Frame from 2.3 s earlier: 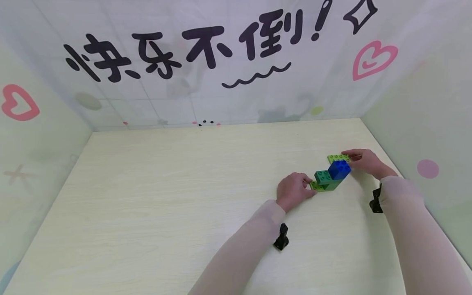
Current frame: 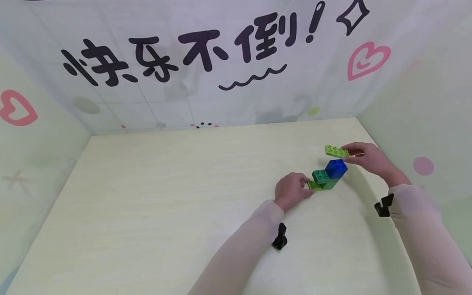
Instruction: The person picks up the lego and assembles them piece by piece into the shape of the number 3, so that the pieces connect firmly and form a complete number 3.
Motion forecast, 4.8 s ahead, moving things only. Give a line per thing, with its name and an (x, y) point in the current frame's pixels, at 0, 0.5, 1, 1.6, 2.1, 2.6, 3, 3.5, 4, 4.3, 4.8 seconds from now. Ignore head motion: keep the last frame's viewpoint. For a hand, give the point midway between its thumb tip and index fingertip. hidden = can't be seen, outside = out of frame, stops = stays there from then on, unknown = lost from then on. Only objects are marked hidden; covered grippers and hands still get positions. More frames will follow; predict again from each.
lime green flat lego plate: (337, 152) (338, 149) (340, 150) (338, 153) (336, 156) (333, 160) stops
right hand: (336, 153) (337, 153) (339, 154) (337, 156) (335, 158) (333, 160) stops

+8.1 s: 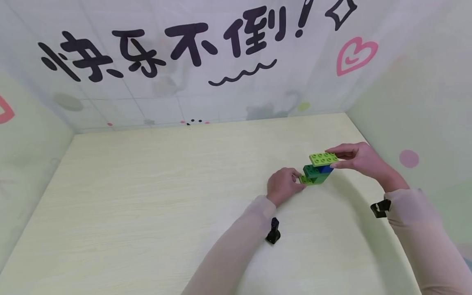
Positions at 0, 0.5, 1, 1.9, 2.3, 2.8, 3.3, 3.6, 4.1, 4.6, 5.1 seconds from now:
lime green flat lego plate: (323, 158) (323, 158) (323, 158) (324, 158) (324, 158) (324, 158) (323, 158) (323, 157) (318, 150) (313, 143) (307, 140)
green and blue lego stack: (317, 171) (316, 171) (316, 171) (317, 171) (318, 172) (318, 172) (319, 172) (318, 171) (317, 168) (314, 163) (311, 160)
left hand: (296, 181) (296, 181) (296, 181) (295, 180) (300, 179) (303, 176) (303, 175) (304, 174) (302, 168) (300, 163) (296, 161)
right hand: (321, 158) (321, 158) (322, 158) (326, 165) (325, 172) (324, 172) (322, 172) (321, 171) (319, 166) (318, 160) (313, 157)

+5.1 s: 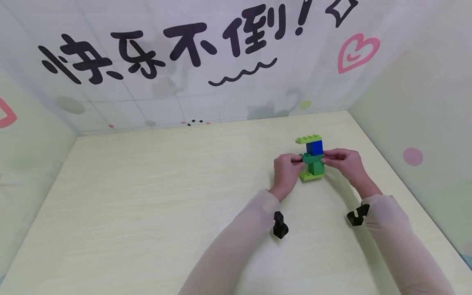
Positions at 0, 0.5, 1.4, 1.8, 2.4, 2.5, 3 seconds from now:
lime green flat lego plate: (308, 139) (301, 139) (294, 145) stops
left hand: (297, 160) (293, 158) (288, 160) stops
right hand: (315, 156) (310, 154) (305, 155) stops

